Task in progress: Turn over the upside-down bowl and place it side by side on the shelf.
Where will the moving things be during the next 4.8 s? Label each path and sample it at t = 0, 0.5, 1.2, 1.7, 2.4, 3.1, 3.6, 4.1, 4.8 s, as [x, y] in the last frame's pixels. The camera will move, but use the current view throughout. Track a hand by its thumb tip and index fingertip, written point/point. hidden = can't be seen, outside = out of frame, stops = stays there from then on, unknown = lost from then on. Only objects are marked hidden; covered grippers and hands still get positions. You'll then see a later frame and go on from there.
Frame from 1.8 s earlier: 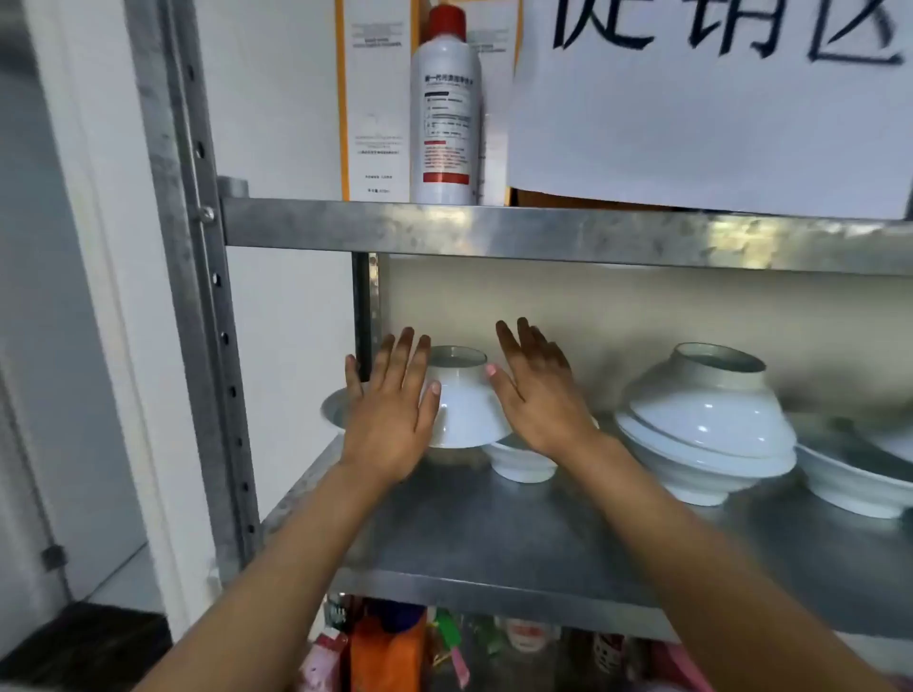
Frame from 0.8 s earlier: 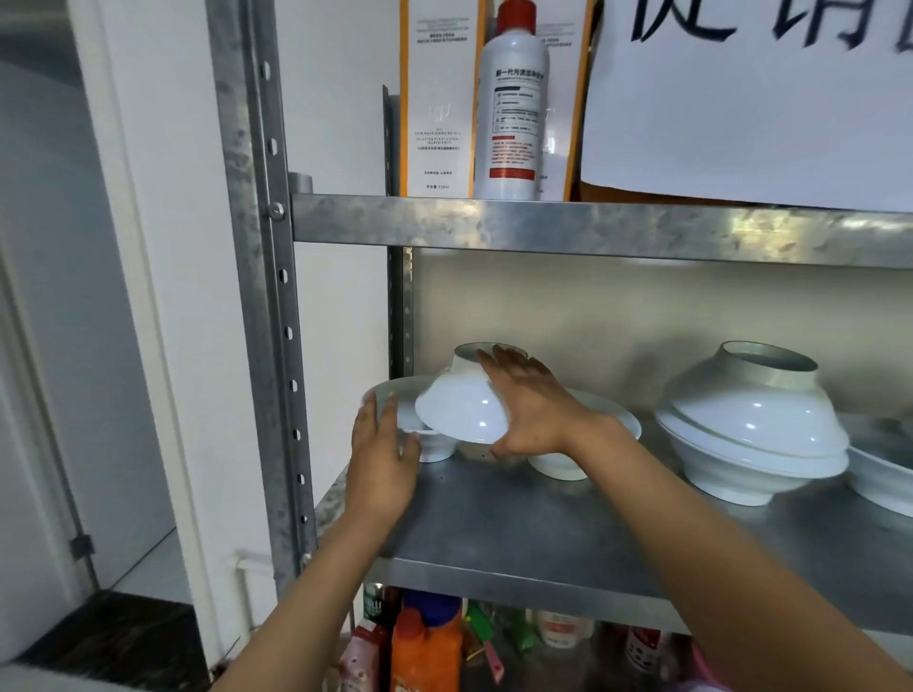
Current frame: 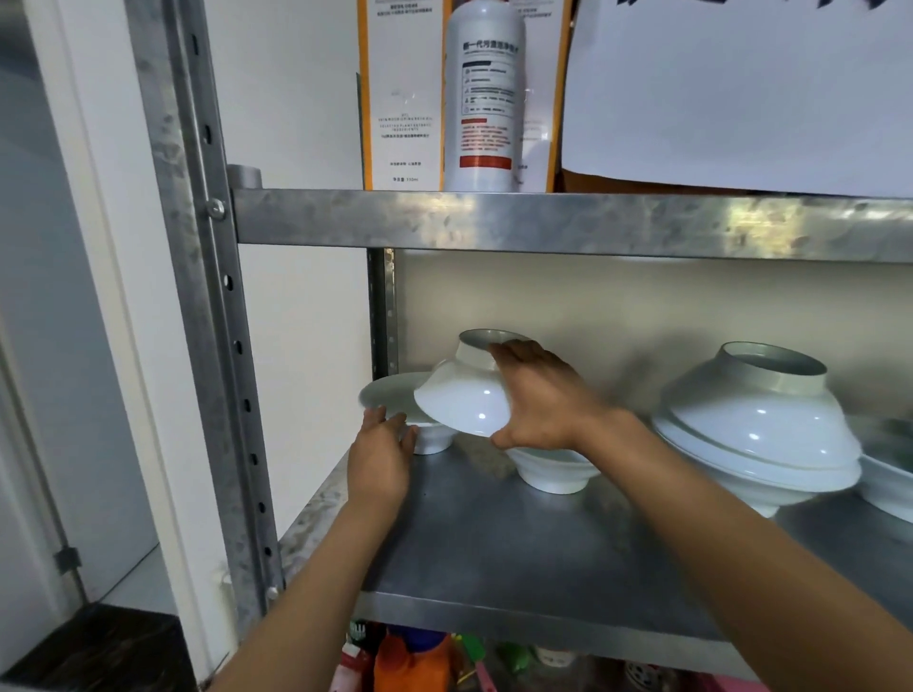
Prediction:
white ceramic bowl: [482, 385] [476, 377] [492, 356] [478, 369] [435, 418] [413, 485] [410, 477] [413, 476] [400, 475]
white ceramic bowl: [404, 407] [406, 401] [428, 393] stops
white ceramic bowl: [553, 459] [553, 459] [553, 459] [553, 459] [553, 459] [553, 459] [553, 459] [553, 459] [560, 436]
left hand: [404, 428]/[402, 425] [407, 435]/[395, 392] [405, 399]/[373, 352] [411, 391]/[368, 364] [361, 403]/[298, 360] [341, 491]/[304, 425] [333, 477]/[311, 427] [352, 447]/[325, 406] [559, 472]/[557, 436]
right hand: [492, 442]/[487, 351] [491, 431]/[490, 335] [479, 378]/[534, 317] [563, 342]/[533, 369] [546, 401]/[519, 428] [508, 463]/[483, 470] [498, 466]/[473, 478] [498, 454]/[478, 470] [595, 497]/[578, 449]

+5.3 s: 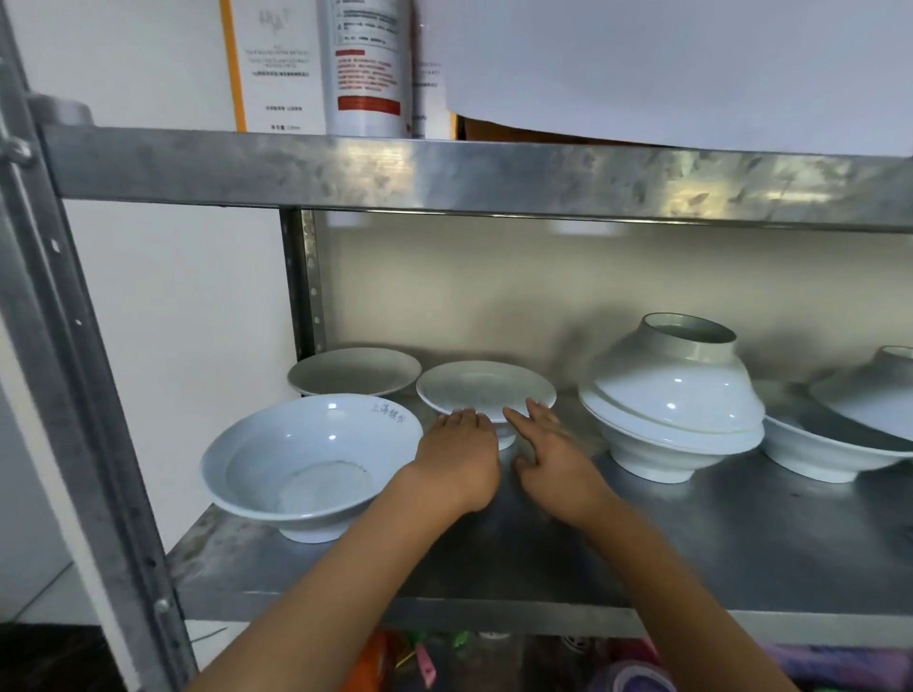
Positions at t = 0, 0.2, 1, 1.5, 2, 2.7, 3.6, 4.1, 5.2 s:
white ceramic bowl: [678, 374] [678, 374] [678, 374] [678, 374] [667, 370] [672, 372] [569, 390] [544, 360] [539, 396]
left hand: [489, 448]/[482, 404] [482, 441]/[480, 393] [523, 454]/[522, 388] [589, 463]/[574, 402] [611, 410]/[598, 366] [592, 419]/[580, 371] [520, 477]/[524, 383] [462, 447]/[445, 360] [521, 427]/[506, 411]
right hand: [520, 455]/[507, 401] [514, 446]/[503, 392] [559, 485]/[550, 407] [682, 427]/[695, 379] [683, 351]/[696, 330] [689, 350]/[705, 335] [603, 390]/[614, 368] [622, 343]/[606, 342] [588, 435]/[555, 458]

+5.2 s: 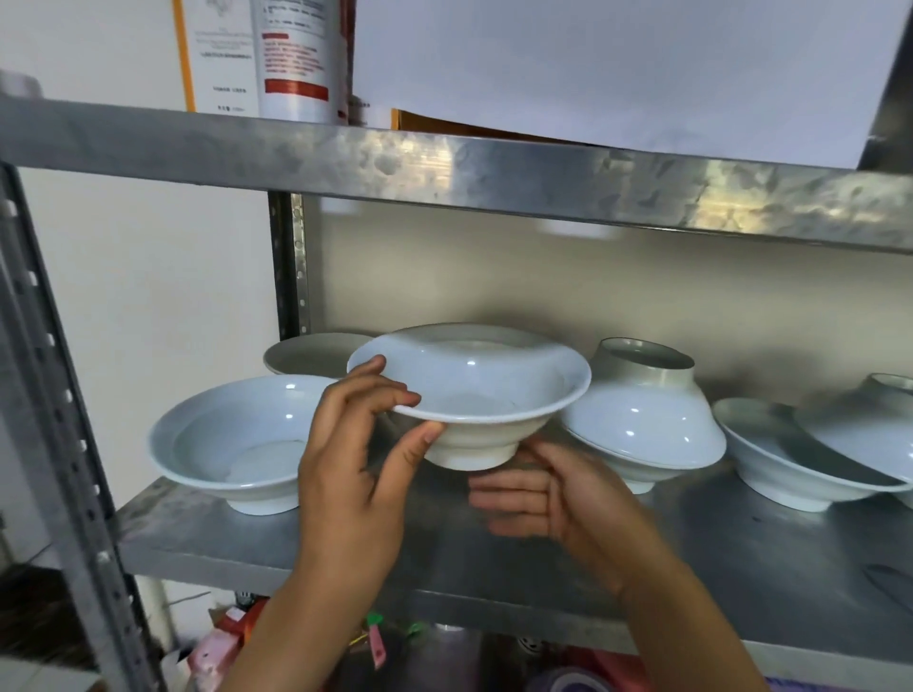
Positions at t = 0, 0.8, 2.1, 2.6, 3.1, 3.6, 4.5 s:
white ceramic bowl: [469, 391] [465, 470] [472, 461] stops
white ceramic bowl: [643, 405] [643, 405] [674, 396] [699, 410] [789, 391] [801, 361] [749, 321]
left hand: [429, 417]/[417, 401] [446, 523]/[437, 497] [639, 394]/[654, 359] [642, 399]/[650, 368] [648, 408]/[638, 374] [662, 392]/[654, 380] [646, 326]/[645, 317]
right hand: [523, 434]/[492, 455] [606, 428]/[593, 411] [657, 375]/[667, 357] [668, 375]/[667, 370] [727, 359]/[727, 349] [733, 362]/[742, 353] [714, 344]/[708, 345]

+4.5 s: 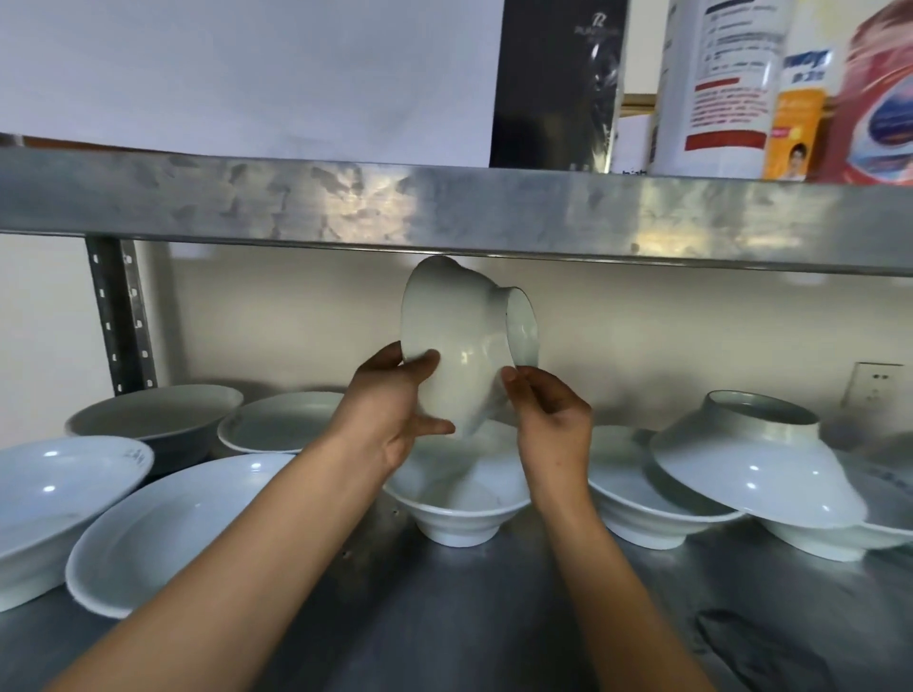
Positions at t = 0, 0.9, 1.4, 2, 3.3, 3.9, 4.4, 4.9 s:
white ceramic bowl: [464, 344] [455, 356] [452, 375] [446, 376] [452, 429] [449, 431] [439, 429] [439, 429]
white ceramic bowl: [459, 485] [459, 485] [459, 485] [458, 487] [469, 549] [451, 563] [438, 562] [438, 562]
left hand: [437, 356]/[441, 346] [448, 362]/[451, 346] [447, 381]/[454, 377] [438, 374]/[444, 366] [443, 440]/[428, 465] [445, 447]/[428, 474] [490, 518]/[498, 442] [596, 599]/[600, 473]
right hand: [512, 371]/[506, 373] [508, 421]/[498, 421] [518, 444]/[508, 442] [545, 476]/[513, 457] [587, 535]/[531, 509] [576, 560]/[527, 539] [597, 554]/[595, 500] [684, 581]/[668, 504]

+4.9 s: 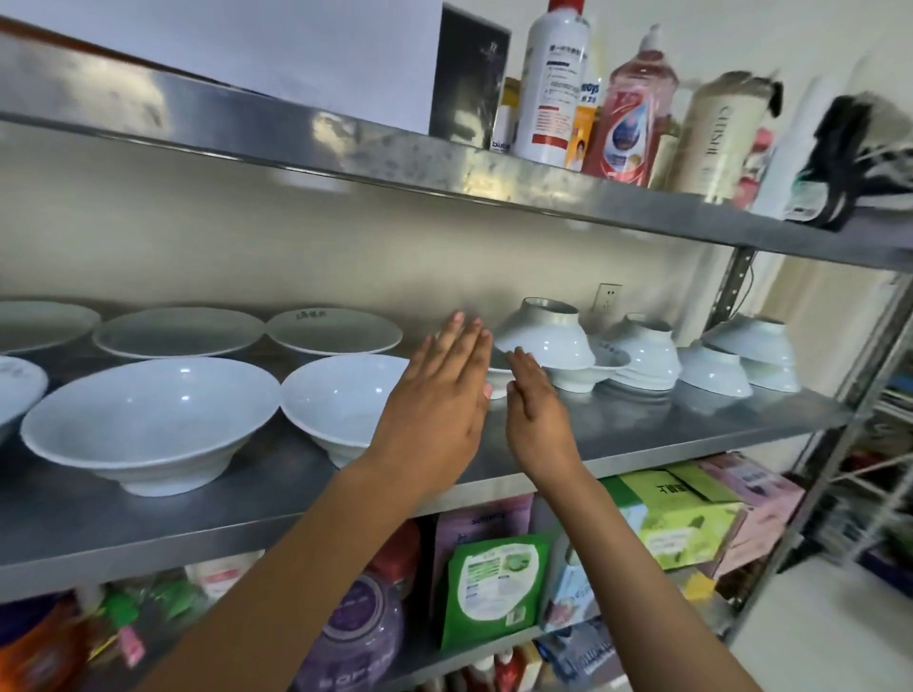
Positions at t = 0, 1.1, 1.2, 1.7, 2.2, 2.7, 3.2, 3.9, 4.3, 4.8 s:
white ceramic bowl: [544, 335] [543, 336] [541, 336] [535, 338] [541, 335] [538, 342] [548, 323] [553, 306] [548, 305] [544, 353]
white ceramic bowl: [498, 380] [498, 380] [498, 380] [484, 359] [469, 348] [455, 339] stops
left hand: [486, 378]/[484, 325] [522, 373]/[509, 346] [519, 381]/[512, 353] [504, 397]/[504, 375] [483, 374]/[485, 359] [458, 373]/[452, 327] [528, 356]/[526, 304] [613, 369]/[601, 349] [597, 366]/[600, 347] [596, 369]/[582, 366]
right hand: [516, 386]/[508, 351] [562, 328]/[561, 298] [559, 322]/[556, 303] [557, 318]/[555, 307] [570, 314]/[568, 307] [567, 322]/[565, 314] [597, 303]/[596, 299] [604, 334]/[569, 325] [596, 335]/[570, 334] [629, 332]/[645, 302]

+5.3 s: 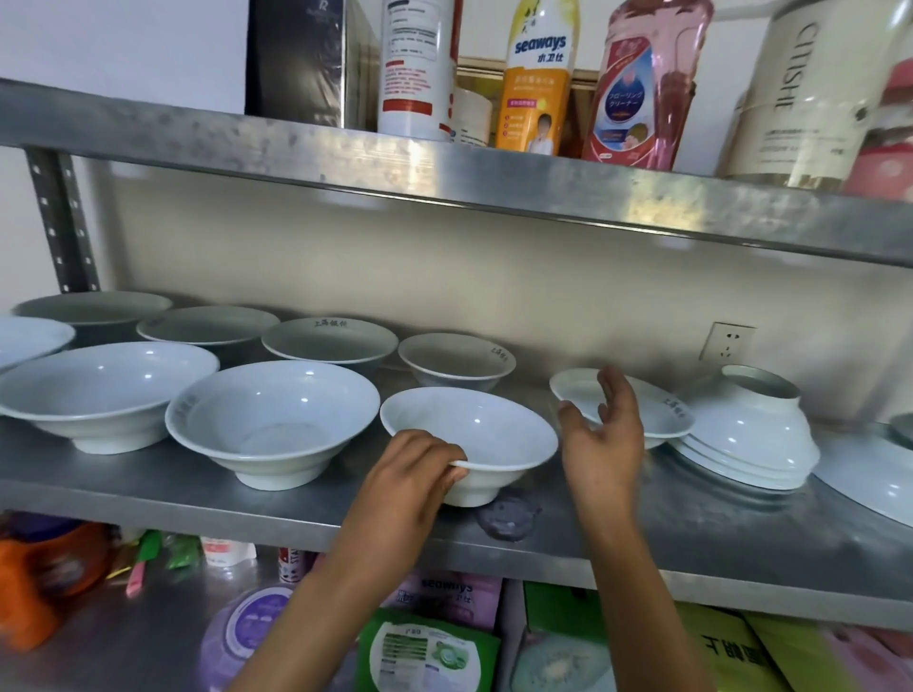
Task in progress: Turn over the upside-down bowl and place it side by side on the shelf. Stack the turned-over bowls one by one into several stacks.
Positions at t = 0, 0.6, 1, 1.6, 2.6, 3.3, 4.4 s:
white ceramic bowl: [623, 407] [623, 407] [623, 407] [669, 402] [658, 363] [684, 371] [684, 371]
white ceramic bowl: [749, 417] [749, 417] [749, 417] [749, 417] [747, 408] [767, 410] [746, 349]
left hand: [461, 465]/[462, 466] [485, 465]/[484, 442] [638, 469]/[646, 433] [653, 431]/[625, 440] [649, 403]/[630, 377] [691, 442]/[691, 411] [695, 395]/[683, 361]
right hand: [569, 400]/[608, 363] [614, 457]/[641, 420] [701, 480]/[733, 435] [725, 465]/[730, 429] [760, 389]/[766, 379] [751, 392]/[768, 387] [746, 387]/[765, 384]

